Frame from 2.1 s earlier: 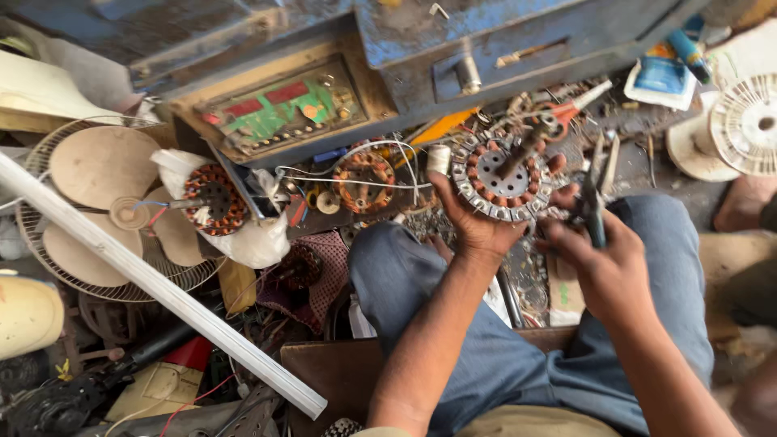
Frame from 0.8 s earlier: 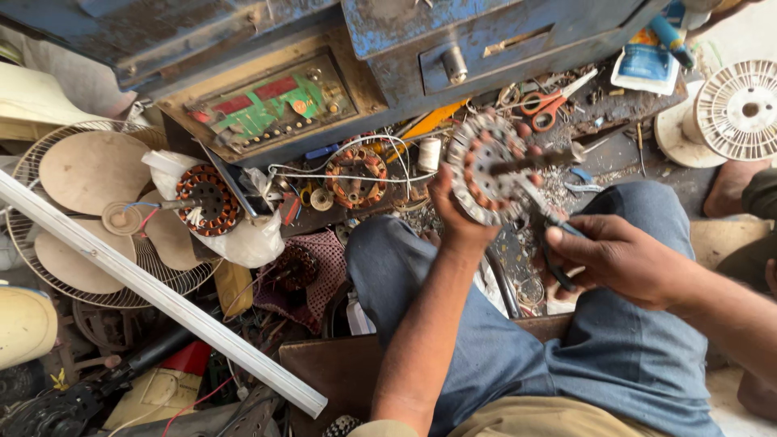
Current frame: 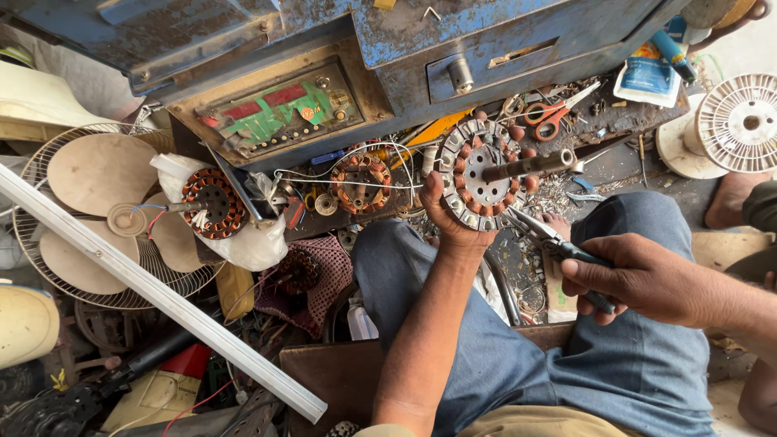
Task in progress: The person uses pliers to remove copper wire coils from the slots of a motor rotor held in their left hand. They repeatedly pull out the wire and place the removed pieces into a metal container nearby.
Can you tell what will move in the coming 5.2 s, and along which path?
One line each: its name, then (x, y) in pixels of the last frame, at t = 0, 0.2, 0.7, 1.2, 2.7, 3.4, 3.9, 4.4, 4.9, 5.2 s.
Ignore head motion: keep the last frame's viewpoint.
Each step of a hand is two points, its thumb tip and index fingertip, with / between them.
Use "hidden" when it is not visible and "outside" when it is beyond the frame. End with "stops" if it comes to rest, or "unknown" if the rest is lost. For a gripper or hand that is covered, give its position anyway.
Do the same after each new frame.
slotted motor rotor with steel shaft: (481, 174) (482, 173) (470, 169) (518, 194) (586, 130) (571, 178) (559, 178) (491, 150) (430, 167) (434, 159)
long-nose pliers with dark green handles: (559, 245) (563, 244) (525, 240) (488, 263) (659, 273) (640, 243) (728, 279) outside (560, 107) (577, 109)
metal cup with red handle: hidden hidden hidden hidden (639, 228) (621, 245) (697, 265) (720, 217) (512, 129) (506, 110)
left hand: (430, 171)/(483, 126) (429, 171)/(482, 124) (418, 171)/(466, 123) (447, 183)/(505, 158) (570, 110)/(605, 89) (533, 148)/(566, 146) (517, 152)/(568, 137) (427, 138)/(491, 107) (371, 163)/(430, 114) (376, 157)/(436, 109)
right hand: (562, 264)/(573, 287) (566, 270)/(579, 289) (520, 264)/(515, 266) (513, 286)/(503, 308) (635, 268)/(650, 284) (632, 249)/(639, 252) (705, 279)/(708, 287) (735, 253)/(745, 230) (550, 128)/(561, 111) (540, 122)/(554, 124)

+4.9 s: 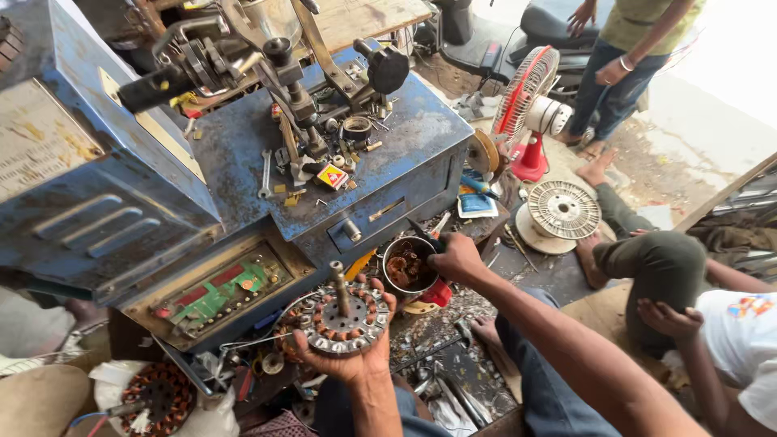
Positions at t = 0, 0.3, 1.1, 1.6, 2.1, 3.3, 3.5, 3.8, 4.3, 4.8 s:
slotted motor rotor with steel shaft: (345, 317) (347, 310) (355, 296) (396, 293) (412, 298) (401, 310) (388, 309) (389, 317) (406, 315) (427, 311)
long-nose pliers with dark green handles: (432, 240) (443, 239) (441, 237) (489, 315) (504, 337) (495, 320) (472, 333) (475, 335) (480, 345) (476, 342)
metal cup with red handle: (410, 265) (400, 253) (390, 242) stops
left hand: (295, 330)/(333, 278) (299, 324)/(338, 273) (306, 309)/(348, 259) (342, 303)/(379, 246) (355, 302)/(401, 256) (346, 315)/(393, 263) (332, 319)/(373, 266) (335, 335)/(379, 271) (355, 324)/(399, 260) (380, 306)/(424, 257)
right hand: (432, 256)/(436, 242) (423, 254)/(434, 253) (433, 242)/(428, 257) (499, 334)/(483, 338) (521, 363)/(514, 357) (519, 336)/(534, 347) (479, 356)/(486, 362) (480, 353)/(491, 373) (488, 353)/(485, 382) (485, 341)/(488, 363)

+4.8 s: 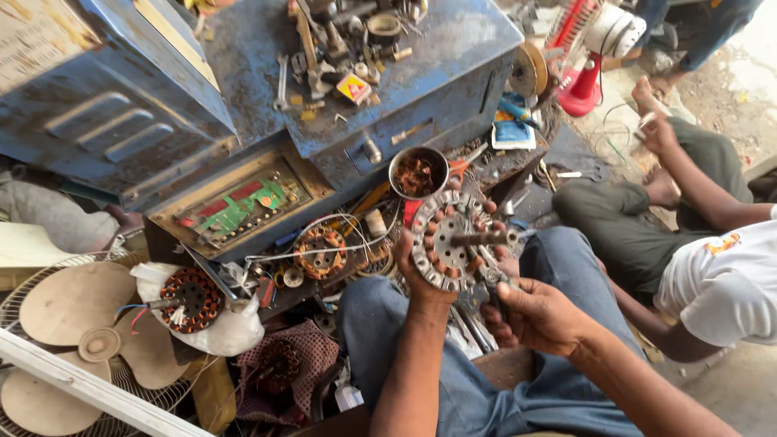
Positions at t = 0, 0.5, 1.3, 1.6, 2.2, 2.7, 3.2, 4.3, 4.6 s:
slotted motor rotor with steel shaft: (450, 240) (421, 234) (357, 235) (355, 235) (384, 230) (407, 241) (399, 242) (428, 250) (451, 261)
long-nose pliers with dark green handles: (495, 279) (514, 268) (442, 181) (437, 176) (478, 252) (507, 251) (481, 257) (479, 290) (488, 310)
left hand: (401, 230)/(454, 184) (397, 225)/(404, 195) (304, 243)/(341, 207) (304, 242)/(346, 206) (324, 237)/(380, 184) (342, 233)/(409, 186) (342, 240)/(404, 187) (359, 243)/(427, 200) (374, 249)/(435, 206)
right hand: (505, 279)/(505, 301) (517, 284)/(533, 287) (459, 196)/(465, 190) (466, 194)/(469, 185) (504, 272)/(499, 263) (539, 274)/(537, 258) (494, 269)/(508, 255) (509, 285)/(519, 318) (520, 304)/(530, 343)

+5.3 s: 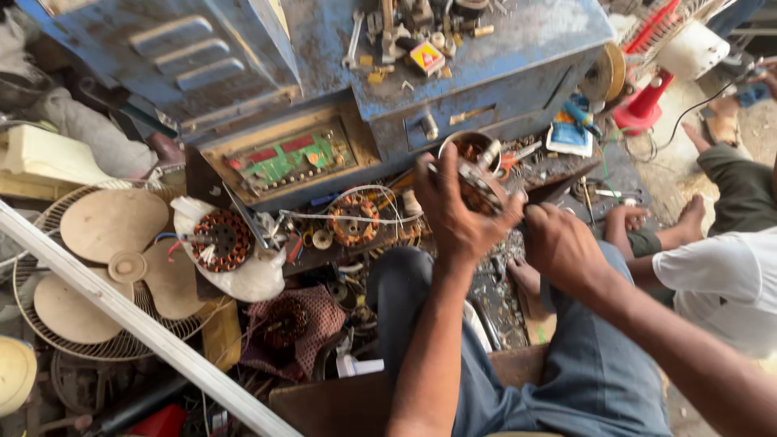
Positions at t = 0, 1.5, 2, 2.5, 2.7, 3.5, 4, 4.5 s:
slotted motor rotor with steel shaft: (467, 185) (412, 199) (407, 195) (418, 193) (419, 195) (408, 193) (425, 187) (430, 194)
long-nose pliers with dark green handles: (524, 212) (501, 214) (550, 26) (531, 31) (531, 31) (554, 19) (578, 106) (511, 241)
left hand: (517, 193)/(445, 145) (354, 197)/(390, 154) (351, 192)/(387, 156) (369, 190)/(396, 163) (367, 191)/(394, 167) (352, 191)/(385, 169) (368, 180)/(405, 153) (374, 186)/(417, 139)
right hand: (524, 230)/(529, 225) (517, 231)/(521, 238) (549, 49)/(585, 40) (425, 241)/(407, 226) (457, 203)/(454, 200) (552, 32)/outside (581, 117)/(576, 129) (525, 253)/(529, 266)

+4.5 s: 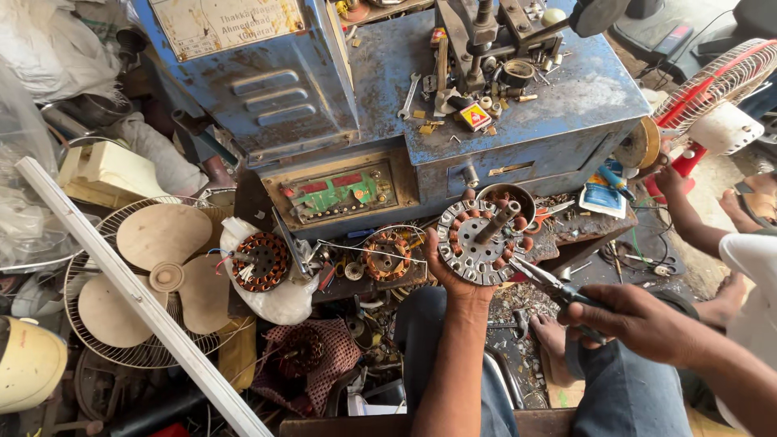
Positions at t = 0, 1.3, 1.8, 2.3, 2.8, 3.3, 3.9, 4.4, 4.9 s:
slotted motor rotor with steel shaft: (478, 240) (480, 243) (481, 247) (477, 263) (510, 269) (494, 255) (451, 248) (468, 248) (475, 246)
long-nose pliers with dark green handles: (561, 291) (570, 286) (553, 292) (535, 328) (535, 334) (551, 283) (549, 227) (524, 301) (518, 294)
left hand: (426, 228)/(470, 189) (425, 233)/(472, 190) (430, 239)/(472, 197) (431, 251)/(477, 207) (458, 248)/(515, 221) (462, 238)/(464, 214) (403, 241)/(434, 211) (420, 242)/(451, 198) (441, 250)/(457, 199)
right hand: (567, 306)/(569, 319) (580, 300)/(588, 320) (551, 308)/(548, 322) (548, 306)/(526, 331) (557, 334)/(541, 383) (540, 311)/(570, 317) (565, 248)/(586, 247) (546, 307)/(548, 332) (532, 295)/(523, 329)

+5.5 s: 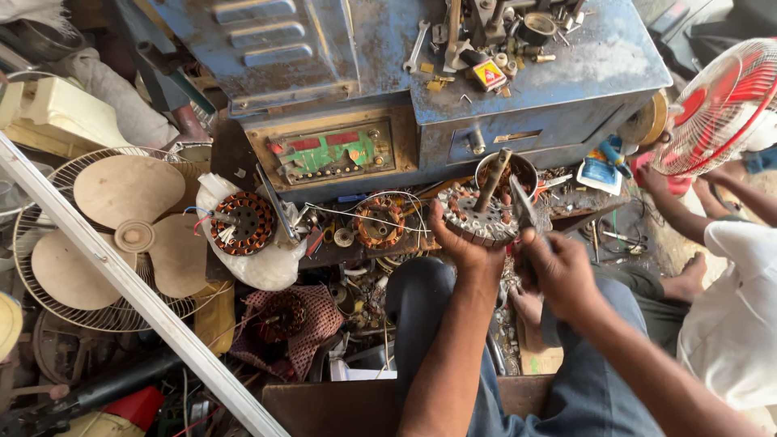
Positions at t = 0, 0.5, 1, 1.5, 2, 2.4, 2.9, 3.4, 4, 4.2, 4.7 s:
slotted motor rotor with steel shaft: (480, 212) (444, 204) (452, 201) (475, 194) (500, 193) (501, 197) (488, 196) (482, 202) (481, 199) (487, 197) (502, 200)
long-nose pliers with dark green handles: (528, 215) (538, 172) (584, 166) (615, 98) (647, 26) (656, 39) (656, 39) hidden hidden hidden hidden
left hand: (434, 200)/(463, 187) (401, 199)/(425, 179) (406, 191)/(438, 177) (425, 185)/(458, 163) (440, 183)/(485, 153) (462, 185)/(486, 157) (439, 188)/(470, 169) (433, 194)/(467, 172) (432, 198)/(465, 181) (437, 191)/(475, 172) (465, 187)/(490, 158)
right hand: (529, 230)/(524, 253) (542, 188)/(566, 195) (591, 181)/(605, 188) (604, 136)/(629, 131) (625, 64)/(657, 42) (527, 224)/(524, 210) (534, 229)/(538, 226) (538, 224)/(547, 226) (531, 238)/(537, 234) (562, 216)/(567, 216) (530, 230)/(526, 219)

